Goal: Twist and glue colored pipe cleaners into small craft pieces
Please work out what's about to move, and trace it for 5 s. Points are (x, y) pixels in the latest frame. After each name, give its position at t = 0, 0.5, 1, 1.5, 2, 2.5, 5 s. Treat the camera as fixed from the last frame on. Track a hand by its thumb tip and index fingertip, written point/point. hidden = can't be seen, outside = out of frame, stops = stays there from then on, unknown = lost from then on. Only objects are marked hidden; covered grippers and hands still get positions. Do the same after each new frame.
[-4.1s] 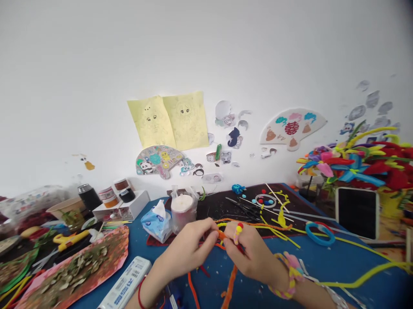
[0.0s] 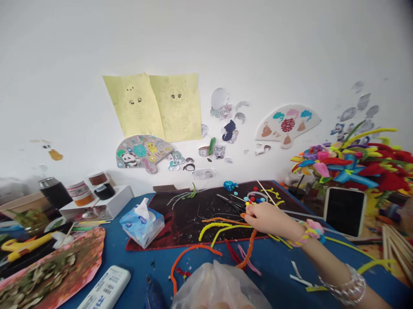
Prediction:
right hand: (245, 213)/(256, 223) (246, 214)/(257, 224) (245, 215)/(256, 224) (246, 216)/(257, 226) (248, 218)/(258, 229) (246, 218)/(260, 227) (277, 237)/(276, 236)

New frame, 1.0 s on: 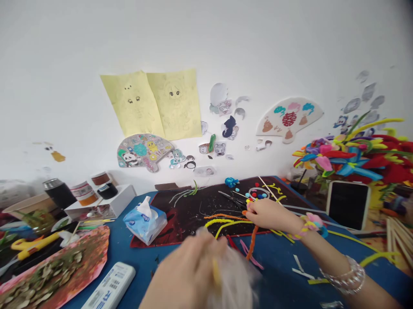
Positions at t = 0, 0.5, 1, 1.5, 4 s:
right hand: (246, 210)/(257, 220) (247, 211)/(258, 221) (249, 214)/(260, 224) (247, 214)/(261, 223) (279, 232)/(278, 231)

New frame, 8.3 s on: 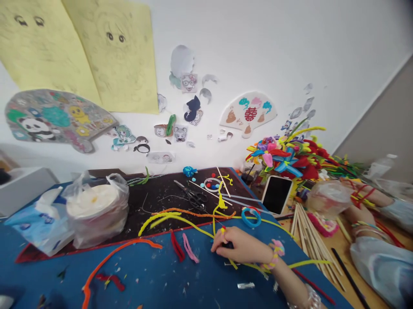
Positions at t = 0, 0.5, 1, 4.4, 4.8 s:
right hand: (219, 242)/(213, 247) (211, 249)/(201, 240) (154, 285)/(180, 297) outside (130, 261)/(128, 279)

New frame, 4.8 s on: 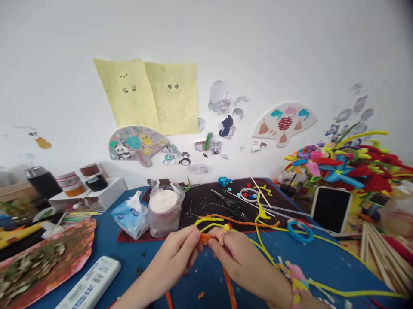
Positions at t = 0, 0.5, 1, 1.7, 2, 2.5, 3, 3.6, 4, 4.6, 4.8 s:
twisted orange pipe cleaner: (226, 275) (226, 275) (218, 275) (229, 279) (221, 288) (231, 286) (231, 297) (233, 289) (223, 285) (233, 290) (242, 299)
left hand: (200, 232)/(199, 255) (205, 244)/(205, 235) (206, 249)/(203, 249) (201, 241)/(197, 257) (196, 244)/(187, 259) (200, 250)/(204, 241) (193, 254)/(202, 254) (202, 253)/(199, 265) (201, 255)/(196, 267) (201, 259)/(207, 255) (198, 271)/(203, 272)
right hand: (211, 240)/(209, 254) (210, 241)/(210, 261) (207, 245)/(202, 271) (210, 241)/(221, 258) (207, 251)/(219, 266) (212, 245)/(226, 262) (210, 258)/(221, 273) (215, 252)/(215, 258) (210, 249)/(212, 256) (207, 259)/(218, 281) (208, 280)/(222, 293)

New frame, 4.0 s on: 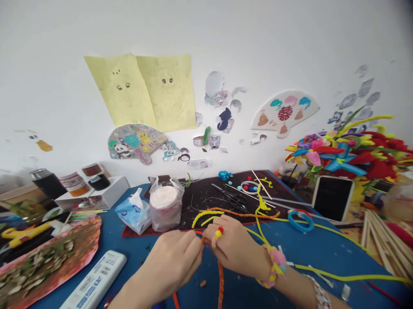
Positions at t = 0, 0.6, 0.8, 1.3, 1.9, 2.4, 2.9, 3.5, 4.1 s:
twisted orange pipe cleaner: (221, 273) (228, 277) (237, 285) (235, 289) (216, 279) (214, 276) (213, 276) (214, 276) (224, 283)
left hand: (199, 245)/(195, 256) (198, 249)/(204, 245) (194, 260)/(200, 261) (199, 260)/(206, 259) (203, 240)/(201, 254) (197, 232)/(191, 253) (199, 231)/(194, 251) (193, 242)/(203, 235) (197, 247)/(205, 247)
right hand: (208, 240)/(211, 246) (203, 249)/(215, 269) (204, 268)/(218, 279) (210, 258)/(226, 273) (212, 244)/(221, 258) (208, 244)/(214, 254) (209, 241)/(211, 245) (210, 245)/(216, 254) (212, 260)/(224, 268)

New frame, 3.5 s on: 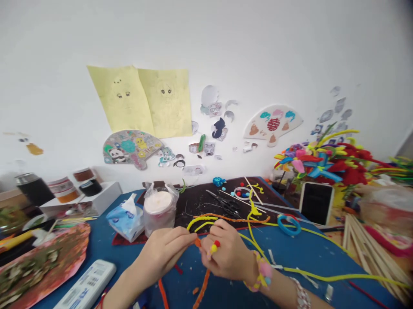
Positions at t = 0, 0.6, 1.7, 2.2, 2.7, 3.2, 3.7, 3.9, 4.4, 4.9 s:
twisted orange pipe cleaner: (206, 277) (217, 284) (252, 287) (199, 238) (195, 244) (194, 244) (198, 244) (196, 241) (196, 244) (195, 245)
left hand: (187, 245)/(197, 238) (191, 250)/(199, 251) unknown
right hand: (203, 248)/(209, 257) (205, 262)/(217, 269) (212, 252)/(222, 257) (209, 245)/(201, 245) (202, 250)/(207, 262) (201, 248)/(206, 263) (204, 246)/(205, 257) (204, 246)/(203, 255) (206, 244)/(203, 252) (205, 247)/(204, 256)

